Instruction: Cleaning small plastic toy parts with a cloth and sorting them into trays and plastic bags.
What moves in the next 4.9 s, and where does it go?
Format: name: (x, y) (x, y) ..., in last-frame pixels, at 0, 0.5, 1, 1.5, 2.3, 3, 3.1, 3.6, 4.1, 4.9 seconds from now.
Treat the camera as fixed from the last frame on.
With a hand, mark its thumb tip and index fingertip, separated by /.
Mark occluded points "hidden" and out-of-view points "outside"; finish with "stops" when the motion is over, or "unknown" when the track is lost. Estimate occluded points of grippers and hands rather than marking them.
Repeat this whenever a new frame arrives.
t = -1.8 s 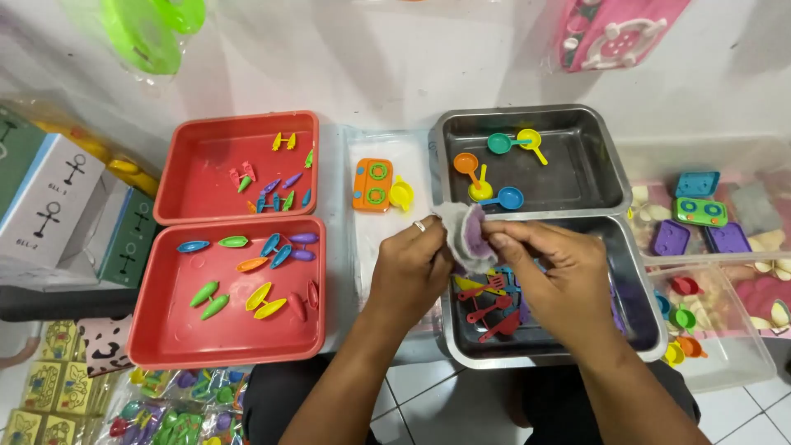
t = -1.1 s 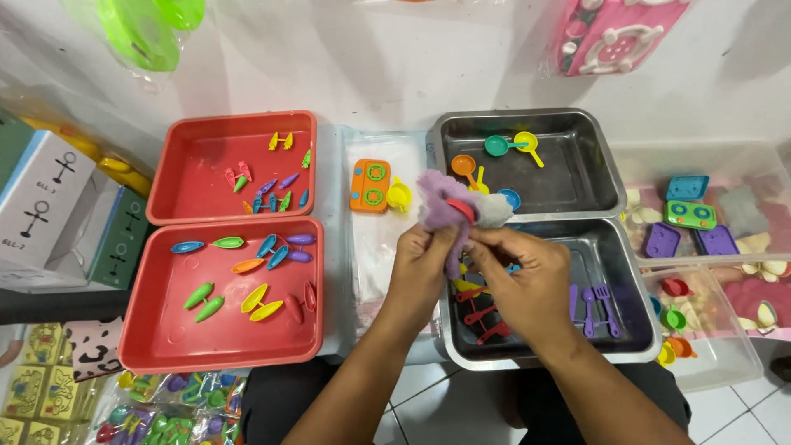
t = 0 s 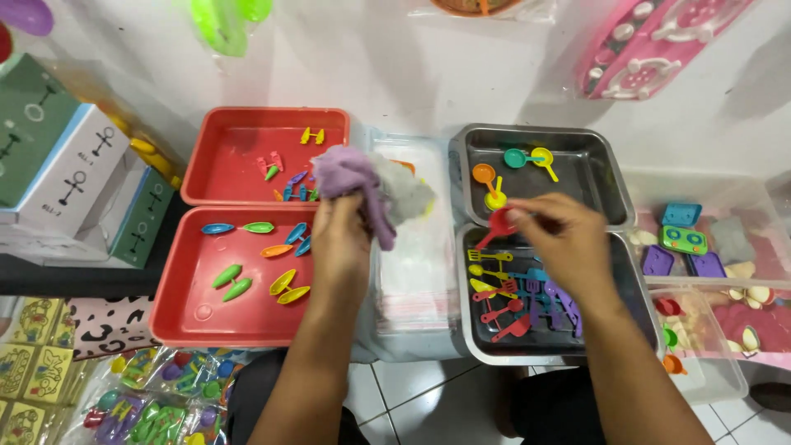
purple and grey cloth: (368, 189) (343, 194) (374, 201) (388, 201) (459, 230) (443, 218) (438, 218) (456, 234) (481, 227) (499, 247)
red toy frying pan: (499, 225) (411, 239) stops
purple toy cutlery set: (554, 303) (554, 303) (554, 303) (554, 303) (549, 247) (480, 231) (469, 237) (502, 254) (508, 269) (522, 267)
left hand: (357, 190)/(358, 182) (342, 187)/(337, 192) (368, 178)/(359, 200) (382, 186)/(378, 186) (480, 244)/(467, 252) (466, 234)/(471, 226) (457, 226)/(461, 228) (484, 259)/(481, 245) (477, 242)/(471, 289) (483, 250)/(480, 272)
right hand: (511, 215)/(509, 205) (449, 204)/(450, 190) (505, 274)/(501, 261) (561, 285)/(558, 269) (560, 256)/(575, 252) (491, 252)/(490, 246) (479, 272)/(487, 244) (502, 256)/(503, 232) (520, 242)/(521, 230) (513, 239)/(514, 226)

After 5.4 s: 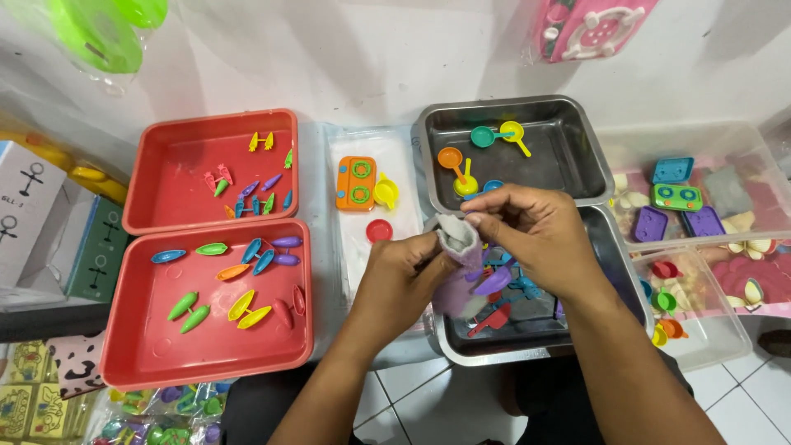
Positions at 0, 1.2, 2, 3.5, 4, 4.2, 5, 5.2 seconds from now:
purple and grey cloth: (459, 262) (379, 207) (422, 225) (430, 232) (426, 228) (422, 225) (427, 246) (421, 233)
purple toy cutlery set: (487, 279) (465, 244) (454, 205) (458, 193) (455, 188) (454, 186) (463, 207) (467, 209)
left hand: (462, 256)/(451, 279) (342, 197)/(369, 187) (386, 240)/(416, 215) (433, 225)/(433, 212) (429, 222)/(429, 217) (425, 219)/(424, 210) (431, 246)/(433, 246) (420, 231)/(418, 237)
right hand: (472, 222)/(469, 210) (482, 223)/(483, 224) (478, 195)/(481, 190) (475, 198)/(478, 192) (438, 235)/(457, 174) (437, 236)/(455, 180) (467, 212)/(459, 171) (476, 211)/(472, 196)

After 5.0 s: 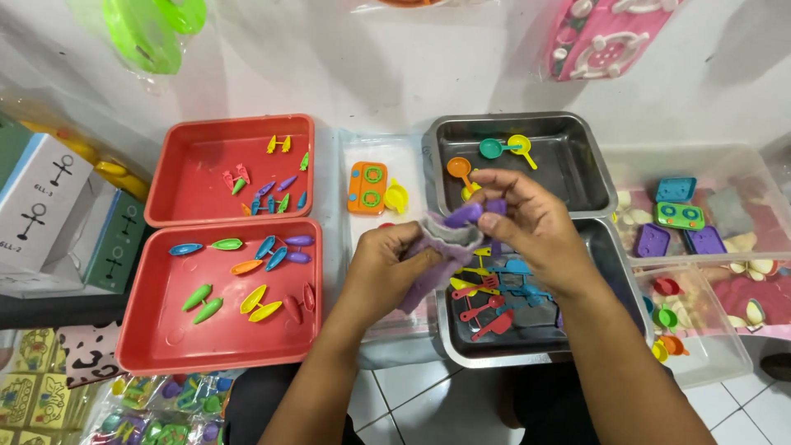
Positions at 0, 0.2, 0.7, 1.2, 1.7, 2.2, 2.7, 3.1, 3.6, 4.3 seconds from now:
purple and grey cloth: (439, 251) (433, 239) (439, 237) (436, 248) (287, 229) (380, 235) (414, 247) (428, 238) (420, 259) (434, 298)
purple toy cutlery set: (476, 214) (478, 217) (471, 208) (485, 218) (439, 241) (404, 247) stops
left hand: (442, 251)/(445, 252) (432, 236)/(430, 242) (446, 231)/(450, 227) (435, 248)/(440, 229) (233, 206)/(281, 199) (393, 247)/(384, 246) (410, 253)/(403, 214) (425, 256)/(410, 239) (432, 252)/(409, 233) (430, 282)/(416, 260)
right hand: (479, 219)/(471, 180) (487, 219)/(482, 205) (466, 224)/(471, 210) (486, 236)/(485, 220) (449, 235)/(443, 218) (407, 259)/(409, 220) (446, 238)/(455, 192) (452, 227)/(459, 209) (465, 224)/(442, 223) (465, 281)/(445, 248)

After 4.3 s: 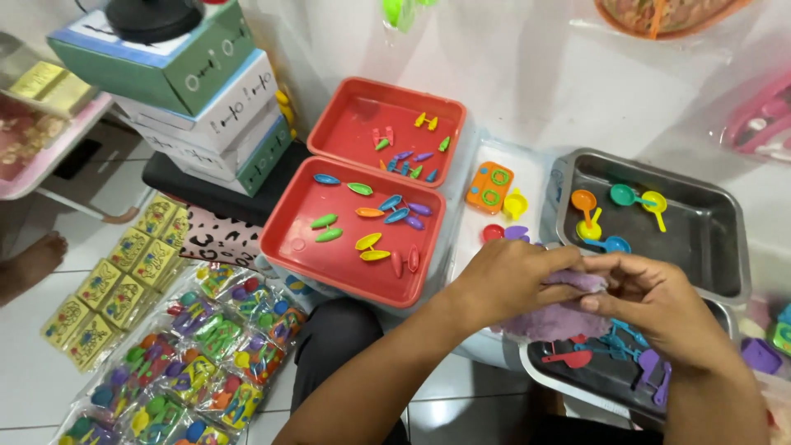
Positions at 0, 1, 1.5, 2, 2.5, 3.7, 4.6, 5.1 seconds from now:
purple and grey cloth: (559, 309) (666, 245) (672, 237) (616, 227) (618, 246) (668, 225) (656, 253) (656, 264)
yellow joined pair of toy vegetables: (426, 121) (440, 121) (488, 120) (577, 223) (598, 238) (586, 218) (647, 243) (657, 243)
left hand: (574, 292)/(567, 267) (448, 127)/(442, 118) (494, 110)/(497, 112) (600, 213)/(611, 215) (600, 231)/(605, 212) (584, 215)/(580, 209) (620, 258)/(630, 247) (607, 254)/(604, 236)
right hand: (590, 308)/(578, 270) (719, 237)/(697, 227) (719, 230)/(706, 220) (632, 247)/(641, 222) (625, 241)/(622, 237) (709, 238)/(694, 235) (661, 248)/(661, 234) (662, 264)/(668, 247)

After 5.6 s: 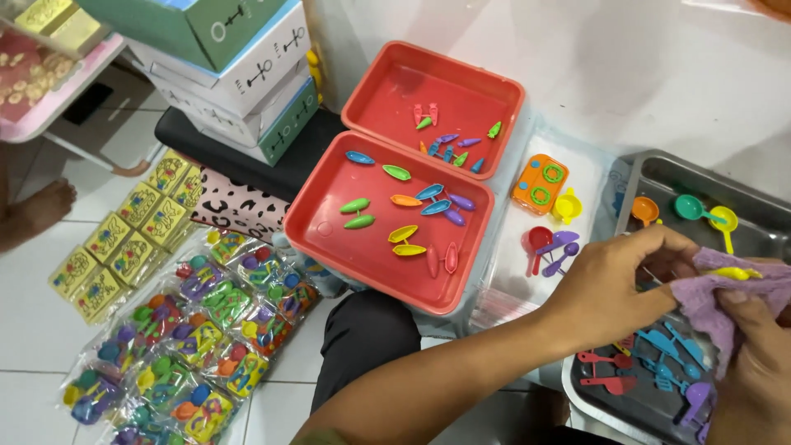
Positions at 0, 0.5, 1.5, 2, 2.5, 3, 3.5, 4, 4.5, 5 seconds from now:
purple and grey cloth: (723, 294) (719, 296) (701, 292) (733, 307) (731, 262) (754, 268) (720, 280) (730, 278) (729, 290) (648, 309)
yellow joined pair of toy vegetables: (734, 273) (718, 265) (630, 234) (614, 250) (547, 227) (539, 230) stops
blue joined pair of toy vegetables: (433, 200) (433, 200) (433, 200) (433, 200) (433, 200) (433, 200) (435, 206) (522, 199) (649, 247) hidden
left hand: (678, 293)/(689, 259) (682, 290)/(688, 251) (655, 251)/(653, 246) (647, 259)/(642, 271) (571, 242)/(553, 232) (450, 214)/(453, 208) (444, 222)/(441, 203) (544, 229)/(541, 197) (682, 276)/(692, 242) (659, 267)/(680, 252)
right hand: (727, 297)/(734, 265) (720, 291)/(739, 263) outside/(711, 230) (771, 280)/(742, 278) (775, 260)/(763, 252) outside/(786, 245) (744, 271)/(734, 257) (781, 280)/(751, 264) outside/(719, 242) (657, 282)/(651, 280)

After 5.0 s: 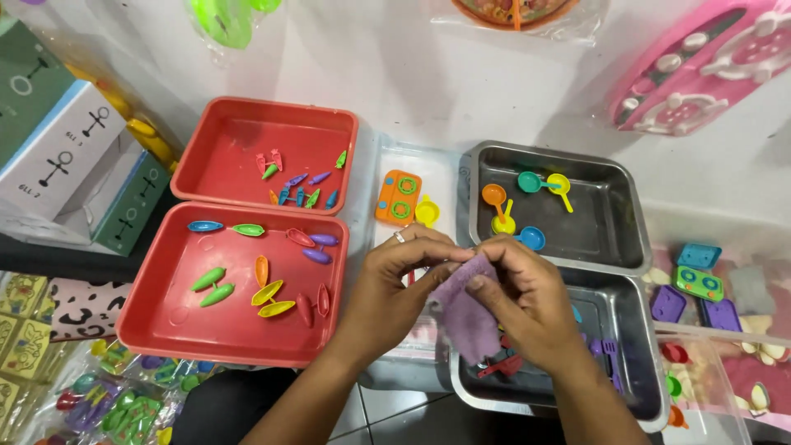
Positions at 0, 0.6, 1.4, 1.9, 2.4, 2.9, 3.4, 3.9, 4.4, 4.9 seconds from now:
purple and grey cloth: (467, 307) (473, 308) (493, 291) (500, 294) (518, 238) (487, 265) (502, 268) (498, 273) (507, 270) (562, 242)
blue joined pair of toy vegetables: hidden hidden hidden (479, 259) (452, 241) (477, 246) (493, 227) (487, 240) (481, 252) (428, 242)
left hand: (460, 269)/(469, 252) (463, 282)/(478, 270) (448, 283)/(462, 278) (450, 280)/(460, 264) (440, 254)/(440, 225) (469, 261)/(473, 244) (452, 279)/(473, 235) (463, 272)/(477, 253) (484, 282)/(486, 248) (430, 249)/(421, 216)
right hand: (467, 281)/(466, 279) (480, 274)/(478, 296) (499, 267)/(486, 264) (506, 264)/(497, 253) (543, 233)/(528, 212) (489, 261)/(491, 247) (502, 263)/(519, 228) (505, 261)/(501, 247) (514, 254)/(515, 225) (651, 211)/(579, 193)

